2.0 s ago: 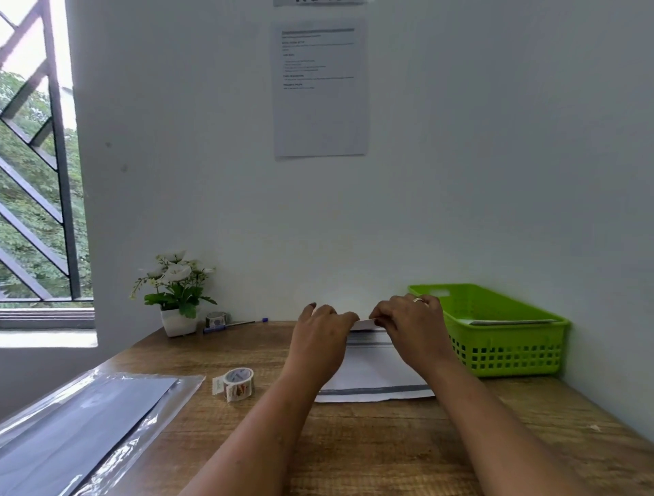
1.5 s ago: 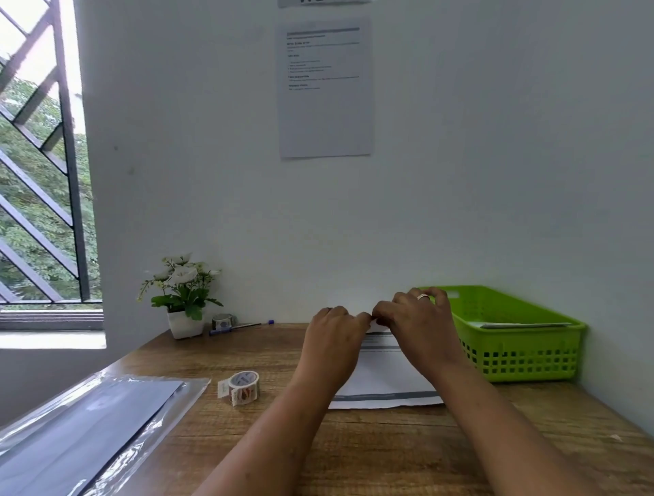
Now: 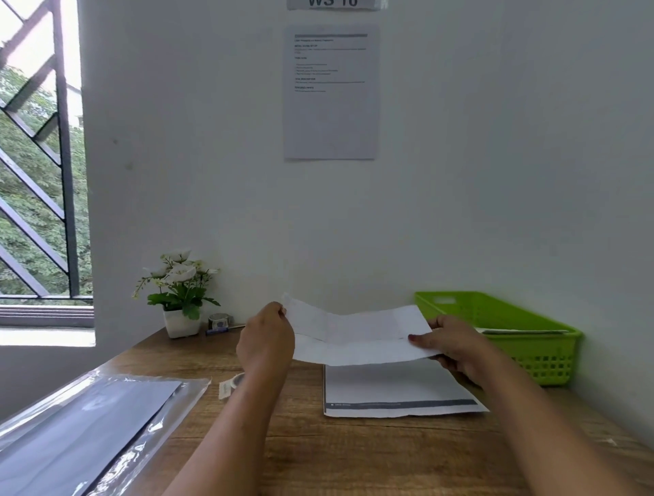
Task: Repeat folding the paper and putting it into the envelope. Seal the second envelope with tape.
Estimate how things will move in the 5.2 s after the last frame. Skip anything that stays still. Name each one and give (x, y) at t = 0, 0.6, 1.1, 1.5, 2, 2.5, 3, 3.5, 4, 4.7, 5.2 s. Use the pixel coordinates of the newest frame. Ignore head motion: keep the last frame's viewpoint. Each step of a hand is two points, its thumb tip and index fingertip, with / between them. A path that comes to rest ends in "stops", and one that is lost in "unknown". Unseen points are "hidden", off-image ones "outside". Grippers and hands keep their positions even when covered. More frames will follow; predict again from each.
white envelope: (358, 335) (365, 381) (367, 387) (363, 385) (374, 381) (398, 375) (390, 386) (397, 389) (393, 400) (392, 410) (388, 409)
roll of sticker tape: (234, 386) (234, 386) (234, 386) (234, 386) (234, 386) (234, 386) (234, 386) (234, 386) (234, 386) (234, 386) (252, 378)
left hand: (272, 312)/(282, 312) (355, 369)/(348, 344) (359, 379)/(328, 357) (347, 375)/(309, 351) (303, 365)/(284, 316) (313, 334)/(309, 313) (313, 326)/(315, 329) (310, 354)/(294, 357) (294, 390)/(285, 398) (253, 361)/(246, 355) (254, 392)/(268, 364)
right hand: (408, 344)/(416, 336) (367, 352)/(372, 336) (374, 375)/(394, 357) (375, 375)/(410, 354) (300, 357)/(309, 367) (346, 314)/(343, 321) (323, 317)/(320, 317) (325, 319)/(326, 320) (311, 343)/(311, 345) (311, 364)/(302, 366) (273, 377)/(269, 366)

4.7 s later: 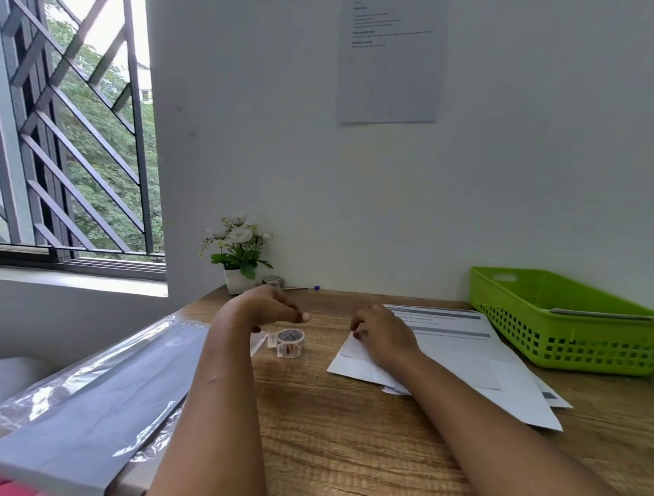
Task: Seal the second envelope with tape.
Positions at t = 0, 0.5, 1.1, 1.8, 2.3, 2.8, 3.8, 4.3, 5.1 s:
roll of sticker tape: (289, 343) (303, 335) (322, 316) (318, 316) (308, 336) (308, 335) hidden hidden (316, 321)
small tape sticker: hidden hidden (327, 310) (327, 318) (348, 304) (362, 304) (508, 359) (506, 363) (505, 368)
left hand: (306, 318)/(300, 313) (307, 346)/(320, 323) (333, 324)/(332, 306) (328, 274)/(325, 307) (322, 321)/(316, 312) (313, 319)/(290, 316) (336, 324)/(332, 303) (332, 316)/(338, 299) (498, 372)/(494, 350)
right hand: (360, 326)/(351, 328) (325, 335)/(321, 324) (324, 327)/(328, 308) (336, 308)/(335, 311) (360, 301)/(357, 299) (374, 302)/(369, 299) (516, 359)/(499, 352) (522, 357)/(501, 356) (508, 364)/(497, 363)

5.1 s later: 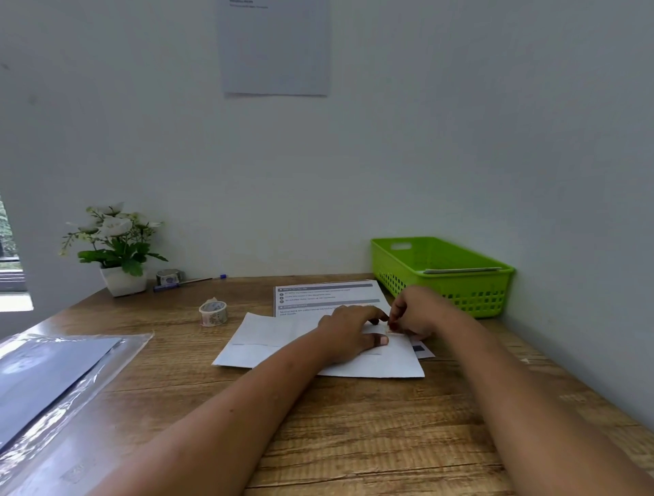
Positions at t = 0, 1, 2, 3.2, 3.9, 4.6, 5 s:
left hand: (387, 335)/(386, 315) (387, 337)/(381, 327) (367, 329)/(384, 324) (359, 328)/(379, 324) (362, 328)/(384, 327) (362, 326)/(383, 327) (264, 310)/(261, 303)
right hand: (396, 326)/(388, 327) (393, 328)/(400, 334) (421, 333)/(389, 323) (418, 333)/(375, 333) (421, 334)/(380, 337) (421, 333)/(399, 332) (413, 333)/(407, 314)

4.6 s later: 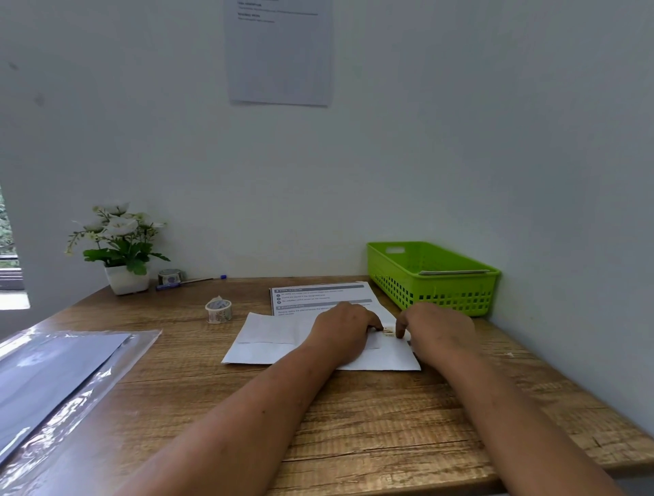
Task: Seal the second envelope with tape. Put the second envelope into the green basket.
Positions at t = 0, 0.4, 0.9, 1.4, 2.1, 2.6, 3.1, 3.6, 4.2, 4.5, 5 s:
white envelope: (321, 343) (321, 343) (328, 335) (284, 271) (393, 210) (451, 267) (438, 271) stops
small tape sticker: (389, 331) (388, 330) (394, 328) (311, 251) hidden hidden hidden hidden hidden hidden hidden
printed paper sheet: (322, 298) (322, 298) (322, 298) (322, 298) (322, 298) (322, 298) (322, 298) (347, 305) (310, 316) (309, 310) (307, 316)
left hand: (361, 323)/(381, 324) (269, 308)/(265, 301) (268, 303)/(268, 292) (237, 269)/(247, 243) (367, 227)/(370, 210) (442, 273)/(429, 263) (426, 262)/(429, 264) (305, 288)/(303, 284) (270, 308)/(275, 280) (287, 296)/(291, 282) (300, 282)/(304, 285)
right hand: (416, 329)/(395, 328) (409, 329)/(403, 312) (384, 340)/(400, 310) (323, 307)/(328, 318) (407, 216)/(405, 198) (479, 272)/(478, 264) (461, 254)/(472, 255) (327, 296)/(330, 283) (330, 306)/(336, 283) (335, 286)/(327, 272) (318, 278)/(315, 282)

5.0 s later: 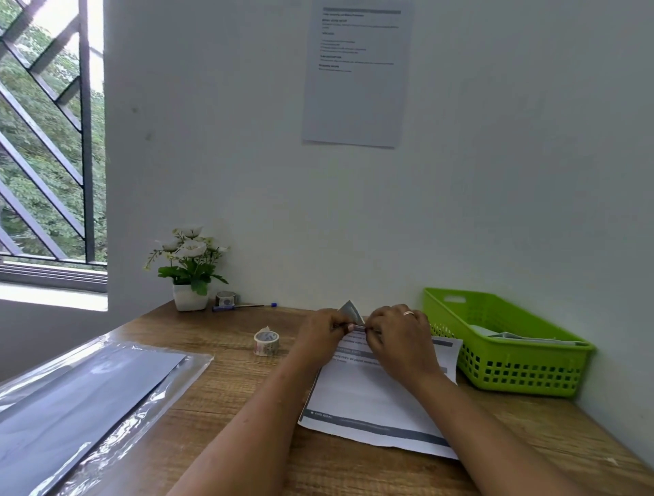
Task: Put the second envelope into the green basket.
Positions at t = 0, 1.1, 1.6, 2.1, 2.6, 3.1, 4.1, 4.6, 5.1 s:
printed paper sheet: (373, 389) (370, 387) (384, 381) (362, 376) (364, 376) (369, 380) (381, 367) (388, 371) (378, 343)
left hand: (351, 325)/(354, 329) (330, 322)/(338, 322) (308, 312)/(317, 311) (325, 320)/(318, 332) (329, 352)/(330, 330) (348, 358)/(343, 347) (320, 344)/(323, 332) (352, 350)/(348, 340) (344, 312)/(350, 314)
right hand: (371, 324)/(368, 327) (410, 332)/(408, 338) (422, 328)/(417, 335) (421, 350)/(397, 348) (382, 361)/(368, 347) (377, 366)/(386, 355) (386, 358)/(390, 365) (381, 364)/(373, 330) (374, 338)/(368, 334)

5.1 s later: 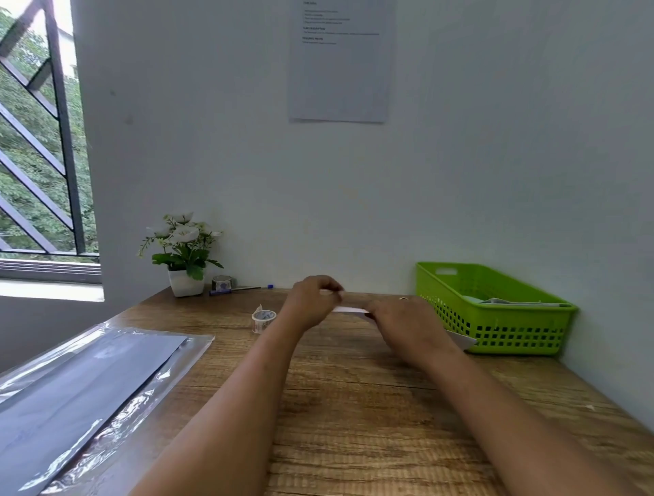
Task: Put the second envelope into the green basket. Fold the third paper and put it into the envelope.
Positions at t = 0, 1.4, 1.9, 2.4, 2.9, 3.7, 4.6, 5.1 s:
printed paper sheet: (373, 314) (375, 297) (371, 290) (366, 295) (370, 332) (365, 340) stops
white envelope: (82, 394) (82, 394) (82, 394) (82, 394) (82, 394) (51, 413) (319, 287) (326, 317)
left hand: (339, 288)/(345, 290) (357, 283)/(368, 275) (306, 271)/(313, 267) (332, 297)/(334, 299) (321, 312)/(318, 313) (104, 351)/(86, 327) (314, 276)/(324, 266) (334, 341)/(329, 327)
right hand: (369, 310)/(363, 308) (384, 285)/(386, 292) (433, 277)/(425, 278) (356, 311)/(358, 293) (350, 326)/(355, 327) (118, 359)/(135, 337) (346, 296)/(336, 291) (359, 324)/(355, 322)

